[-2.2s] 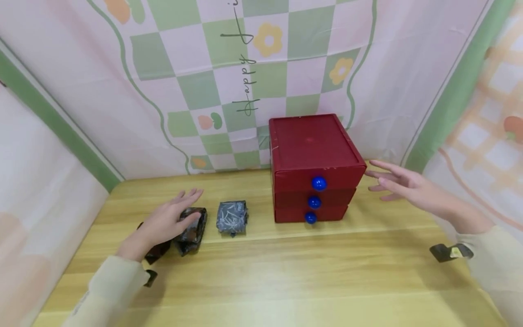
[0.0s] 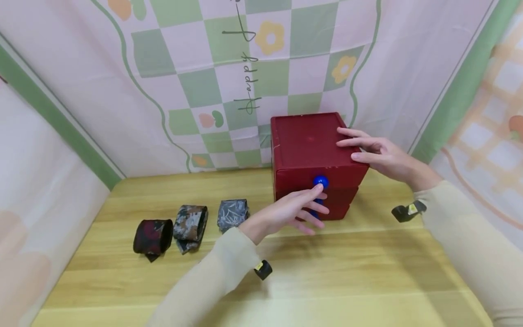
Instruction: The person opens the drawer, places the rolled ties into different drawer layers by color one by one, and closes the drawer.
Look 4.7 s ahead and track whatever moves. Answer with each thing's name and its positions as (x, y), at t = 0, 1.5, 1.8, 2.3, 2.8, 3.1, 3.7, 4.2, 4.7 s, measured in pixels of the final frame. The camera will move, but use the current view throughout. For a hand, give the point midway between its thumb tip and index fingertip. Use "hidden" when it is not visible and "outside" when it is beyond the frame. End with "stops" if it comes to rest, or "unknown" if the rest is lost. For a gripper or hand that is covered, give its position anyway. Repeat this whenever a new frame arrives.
left hand: (336, 192) (344, 190) (344, 190) (345, 189) (345, 189) (345, 190) (346, 192) (349, 197) (350, 205)

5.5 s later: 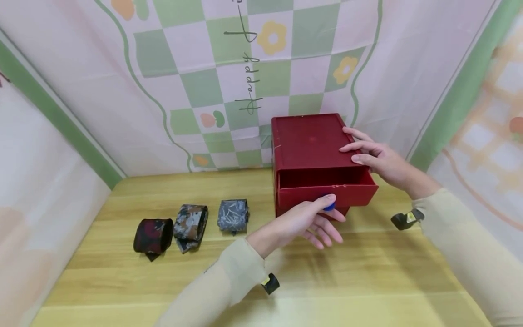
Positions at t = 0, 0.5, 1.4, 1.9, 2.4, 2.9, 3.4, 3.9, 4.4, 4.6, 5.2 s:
red drawer with blue knob: (326, 189) (327, 190) (327, 196) (330, 201) (332, 206) stops
left hand: (351, 210) (352, 212) (353, 224) (358, 235) (359, 247) (361, 252) (358, 262) (307, 261) (234, 222) (218, 212) (165, 197)

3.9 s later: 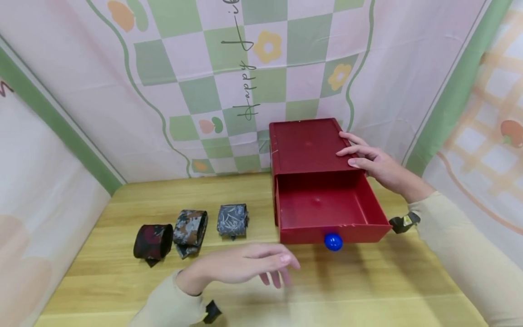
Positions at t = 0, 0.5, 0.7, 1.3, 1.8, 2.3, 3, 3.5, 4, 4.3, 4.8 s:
dark red patterned rolled tie: (153, 243) (153, 243) (153, 243) (153, 243) (153, 243) (151, 246) (153, 246) (152, 249) (152, 250) (152, 253) (151, 255)
left hand: (304, 264) (232, 225) (216, 216) (164, 202) (157, 217) (157, 224) (160, 230) (158, 235) (161, 242) stops

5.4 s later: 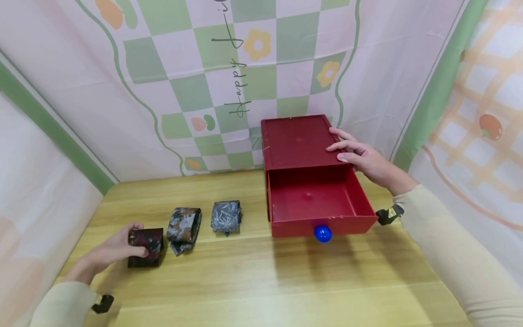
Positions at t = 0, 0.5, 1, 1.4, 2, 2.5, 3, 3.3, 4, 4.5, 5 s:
dark red patterned rolled tie: (145, 248) (140, 243) (139, 240) (141, 239) (141, 236) (148, 233) (157, 226) (164, 221) (182, 209) (194, 204) (208, 199)
left hand: (157, 241) (151, 234) (152, 232) (153, 231) (148, 228) (159, 228) (170, 222) (176, 219) (194, 205) (206, 200) (222, 193)

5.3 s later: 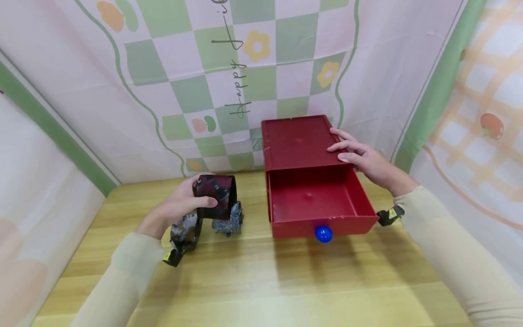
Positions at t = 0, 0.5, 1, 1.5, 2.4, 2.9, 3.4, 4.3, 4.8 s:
dark red patterned rolled tie: (216, 196) (222, 194) (229, 187) (246, 180) (288, 174) (307, 182) (312, 190) (316, 195) (315, 196)
left hand: (229, 190) (235, 189) (242, 179) (260, 171) (301, 166) (319, 173) (323, 180) (330, 186) (330, 185)

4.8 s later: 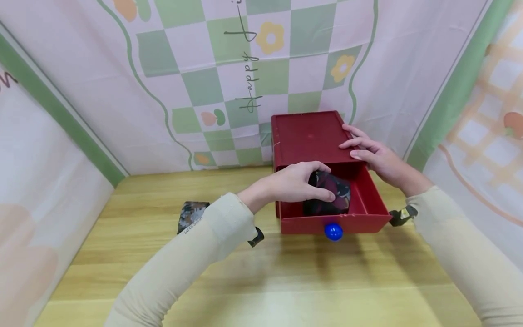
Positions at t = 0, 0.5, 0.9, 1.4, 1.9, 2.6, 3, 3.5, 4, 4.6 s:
left hand: (342, 184) (342, 183) (338, 182) (338, 199) (337, 194) (336, 190) (336, 188) (344, 190) (359, 237) (360, 260)

